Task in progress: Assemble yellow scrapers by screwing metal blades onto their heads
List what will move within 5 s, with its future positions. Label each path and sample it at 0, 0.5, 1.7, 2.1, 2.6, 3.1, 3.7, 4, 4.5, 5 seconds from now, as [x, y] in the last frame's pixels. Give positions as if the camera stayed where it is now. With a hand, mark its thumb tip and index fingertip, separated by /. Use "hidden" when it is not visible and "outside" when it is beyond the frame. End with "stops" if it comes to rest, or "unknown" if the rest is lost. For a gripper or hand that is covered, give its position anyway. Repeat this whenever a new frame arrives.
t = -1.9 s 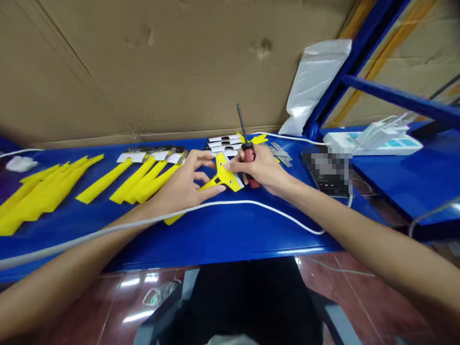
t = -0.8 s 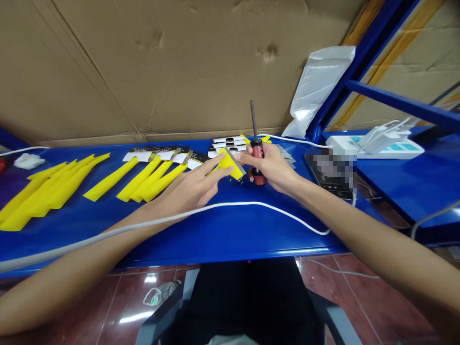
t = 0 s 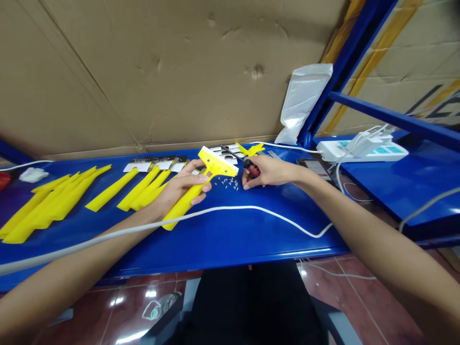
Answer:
red and black screwdriver: [249, 167] [249, 165] [246, 158] [243, 162] [241, 162] [245, 160] [246, 158] [249, 155] [247, 156] [240, 174]
right hand: [243, 189]/[246, 183] [243, 182]/[245, 176] [228, 171]/[236, 167] [226, 173]/[233, 171] [226, 176]/[230, 173] [220, 179]/[234, 172] [223, 164]/[241, 174] [225, 160]/[236, 169] [225, 163]/[236, 173] [237, 191]/[237, 187]

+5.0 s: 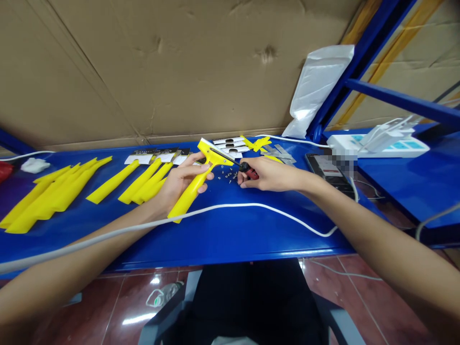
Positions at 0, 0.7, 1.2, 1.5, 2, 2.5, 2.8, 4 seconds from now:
yellow scraper: [198, 181] [200, 181] [208, 191] [211, 197] stops
red and black screwdriver: [245, 168] [247, 158] [257, 148] [251, 156] stops
left hand: [211, 168]/[208, 153] [212, 170]/[210, 157] [224, 181]/[225, 173] [228, 185]/[228, 181] [232, 189]/[232, 180] stops
right hand: [242, 186]/[241, 182] [235, 173]/[238, 169] [233, 164]/[250, 160] [228, 174]/[245, 167] [227, 174]/[247, 167] stops

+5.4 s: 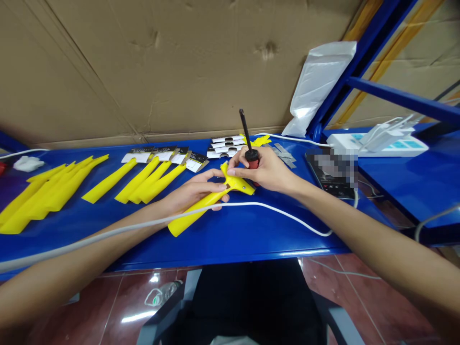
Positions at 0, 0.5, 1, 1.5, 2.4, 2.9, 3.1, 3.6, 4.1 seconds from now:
yellow scraper: [212, 198] [212, 199] [212, 199] [212, 199] [212, 199] [212, 199] [212, 200] [209, 193] [204, 189]
red and black screwdriver: [252, 156] [253, 157] [252, 158] [252, 157] [253, 156] [249, 157] [249, 156] [256, 144] [259, 125]
left hand: [228, 187]/[229, 180] [228, 187]/[229, 179] [229, 187]/[228, 180] [230, 187]/[229, 180] [229, 187]/[228, 179] [230, 188]/[231, 179] [230, 190]/[229, 178] [228, 183]/[222, 171] [225, 176]/[215, 165]
right hand: [226, 173]/[250, 167] [226, 174]/[250, 168] [226, 175]/[249, 169] [226, 172]/[250, 168] [226, 173]/[248, 167] [224, 176]/[245, 169] [224, 174]/[243, 169] [232, 151]/[245, 151] [249, 142]/[255, 133]

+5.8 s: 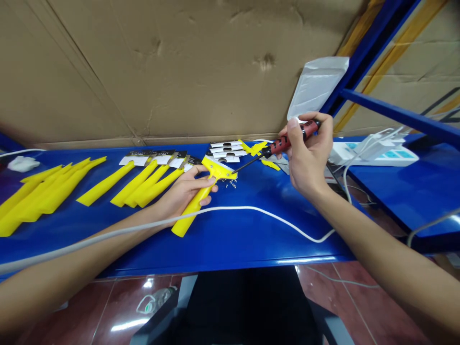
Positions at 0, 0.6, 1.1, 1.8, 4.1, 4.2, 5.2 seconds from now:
red and black screwdriver: [279, 146] [274, 148] [272, 149] [269, 147] hidden [271, 146] [267, 145]
right hand: [292, 122]/[297, 118] [288, 130]/[295, 121] [276, 136]/[296, 124] [259, 159]/[292, 110] unknown

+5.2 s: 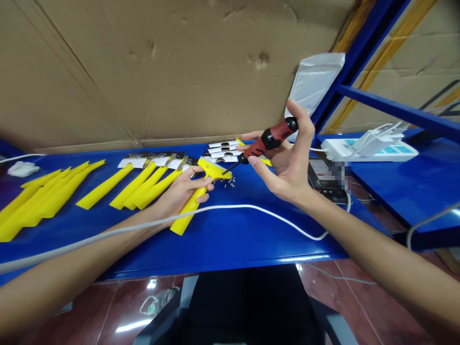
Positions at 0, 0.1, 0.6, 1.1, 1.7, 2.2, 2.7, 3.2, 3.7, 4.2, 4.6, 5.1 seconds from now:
right hand: [248, 166]/[288, 104] [248, 164]/[285, 108] [249, 164]/[286, 108] [247, 165]/[288, 100] [250, 164]/[292, 95] [252, 161]/[294, 93] [253, 159]/[292, 96] [253, 158]/[294, 96] [254, 160]/[291, 99] [254, 160]/[291, 98] [248, 164]/[288, 105] [251, 165]/[286, 104]

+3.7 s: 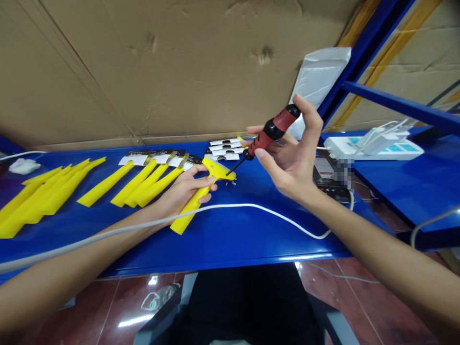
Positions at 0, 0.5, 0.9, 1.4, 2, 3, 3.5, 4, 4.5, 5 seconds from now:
red and black screwdriver: [264, 138] [264, 138] [264, 141] [262, 140] [264, 139] [264, 143] [271, 140] [278, 131] [277, 133] [266, 138]
right hand: [257, 157]/[296, 94] [256, 158]/[296, 93] [250, 162]/[292, 101] [254, 163]/[290, 100] [251, 162]/[291, 101] [244, 167]/[281, 107] [251, 155]/[291, 105] [281, 121]/[292, 131] [278, 122]/[290, 134] [271, 128]/[290, 129]

